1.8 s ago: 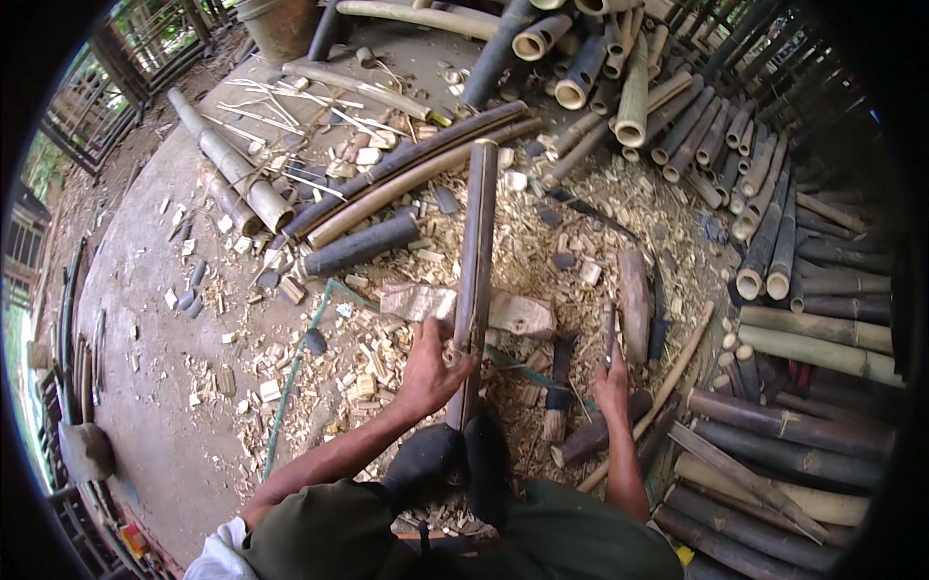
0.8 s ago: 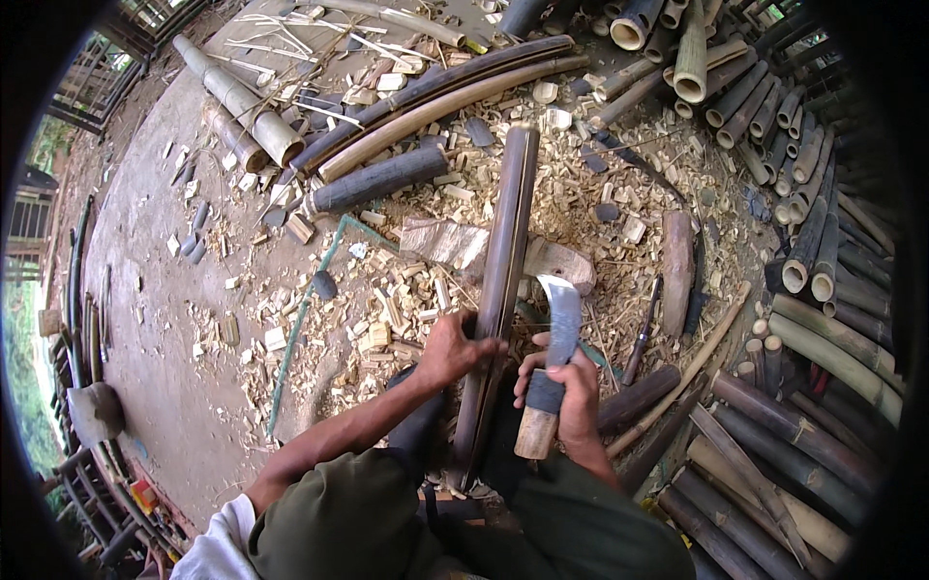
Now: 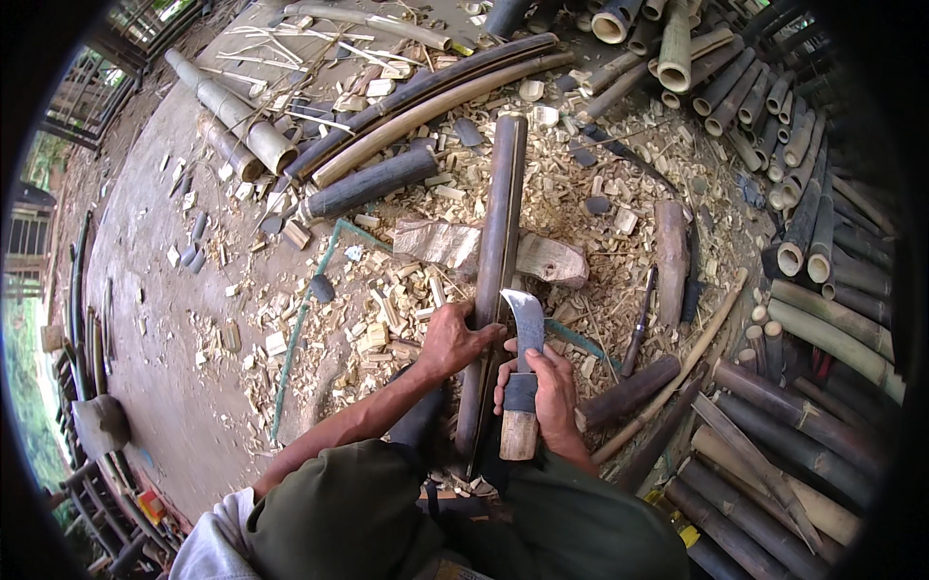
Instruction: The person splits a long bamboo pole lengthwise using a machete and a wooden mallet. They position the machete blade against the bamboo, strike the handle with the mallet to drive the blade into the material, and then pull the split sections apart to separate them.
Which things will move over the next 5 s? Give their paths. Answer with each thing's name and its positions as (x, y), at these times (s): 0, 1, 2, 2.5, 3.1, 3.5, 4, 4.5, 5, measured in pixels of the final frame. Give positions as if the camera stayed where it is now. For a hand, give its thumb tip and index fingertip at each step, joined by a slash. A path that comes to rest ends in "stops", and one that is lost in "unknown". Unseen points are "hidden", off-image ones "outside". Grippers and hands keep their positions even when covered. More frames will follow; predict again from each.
curved machete with wooden handle: (525, 371) (523, 331) (533, 199) (562, 220) (582, 309) (528, 355) (525, 362) (515, 348) (521, 347)
left hand: (500, 329)/(483, 320) (500, 325)/(487, 317) (496, 326)/(478, 323) (501, 307)/(474, 294) (430, 210)/(430, 201) (498, 344)/(479, 319) (501, 344)/(473, 325) stops
right hand: (531, 349)/(509, 343) (533, 297)/(515, 294) (534, 168)/(521, 173) (567, 192)/(547, 192) (591, 289)/(574, 277) (526, 356)/(523, 353) (521, 357)/(524, 328) (508, 332)/(518, 312) (517, 341)/(519, 324)

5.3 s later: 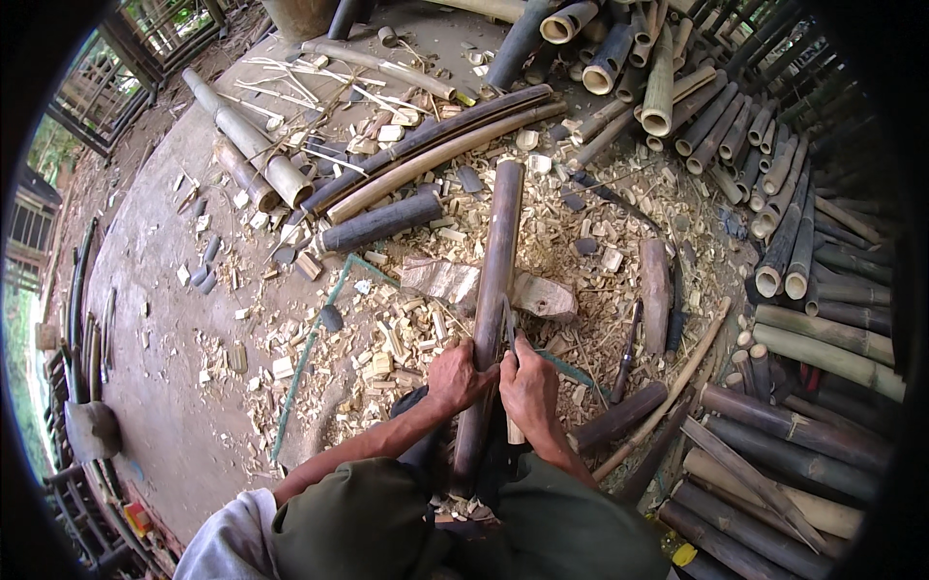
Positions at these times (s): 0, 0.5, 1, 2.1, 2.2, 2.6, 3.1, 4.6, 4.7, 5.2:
curved machete with wooden handle: (512, 362) (522, 275) (526, 247) (521, 390) (520, 390) (517, 355) (525, 283) (519, 271) (522, 246) (536, 360)
right hand: (509, 352)/(515, 337) (520, 256)/(522, 263) (523, 231)/(522, 240) (523, 375)/(510, 362) (522, 374)/(510, 361) (520, 337)/(513, 339) (529, 262)/(517, 260) (516, 249)/(517, 260) (521, 223)/(521, 235) (541, 342)/(529, 333)

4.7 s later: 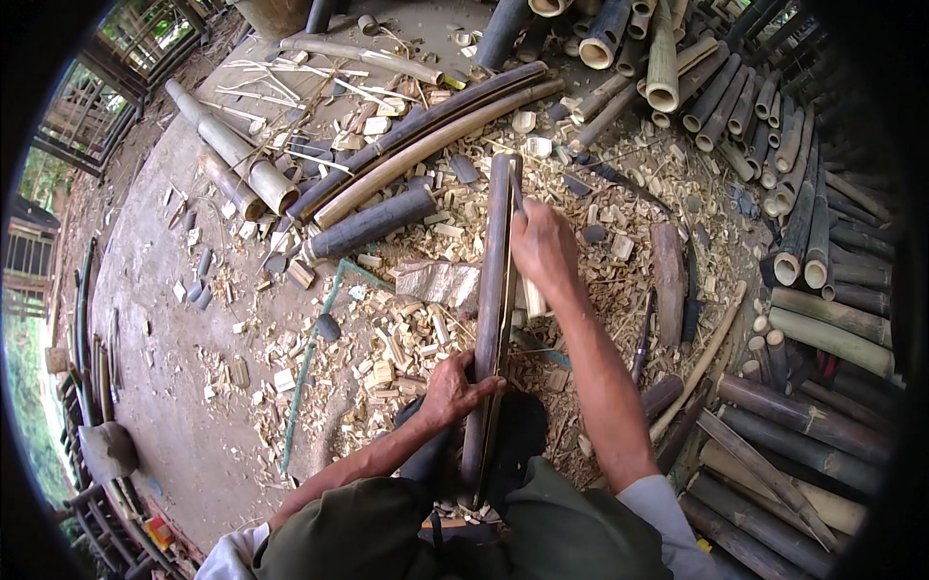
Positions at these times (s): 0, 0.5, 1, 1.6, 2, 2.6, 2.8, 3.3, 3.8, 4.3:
dark split bamboo pole: (492, 322) (497, 322) (494, 324) (498, 323) (516, 212) (470, 273) (490, 300) stops
curved machete with wooden handle: (524, 241) (544, 366) (529, 377) (546, 225) (661, 316) (666, 370) (614, 369) (530, 422) (526, 422) (524, 405)
left hand: (502, 382)/(481, 368) (509, 374)/(484, 344) (508, 371)/(481, 353) (510, 376)/(481, 355) (529, 220)/(504, 188) (465, 287)/(483, 281) (494, 327)/(504, 320) (496, 404)/(476, 386) stops
right hand: (521, 215)/(522, 229) (548, 347)/(535, 336) (531, 355)/(519, 349) (548, 199)/(536, 198) (669, 294)/(652, 280) (682, 353)/(666, 341) (629, 353)/(610, 339) (529, 413)/(518, 405) (527, 408)/(511, 400) (524, 383)/(510, 376)

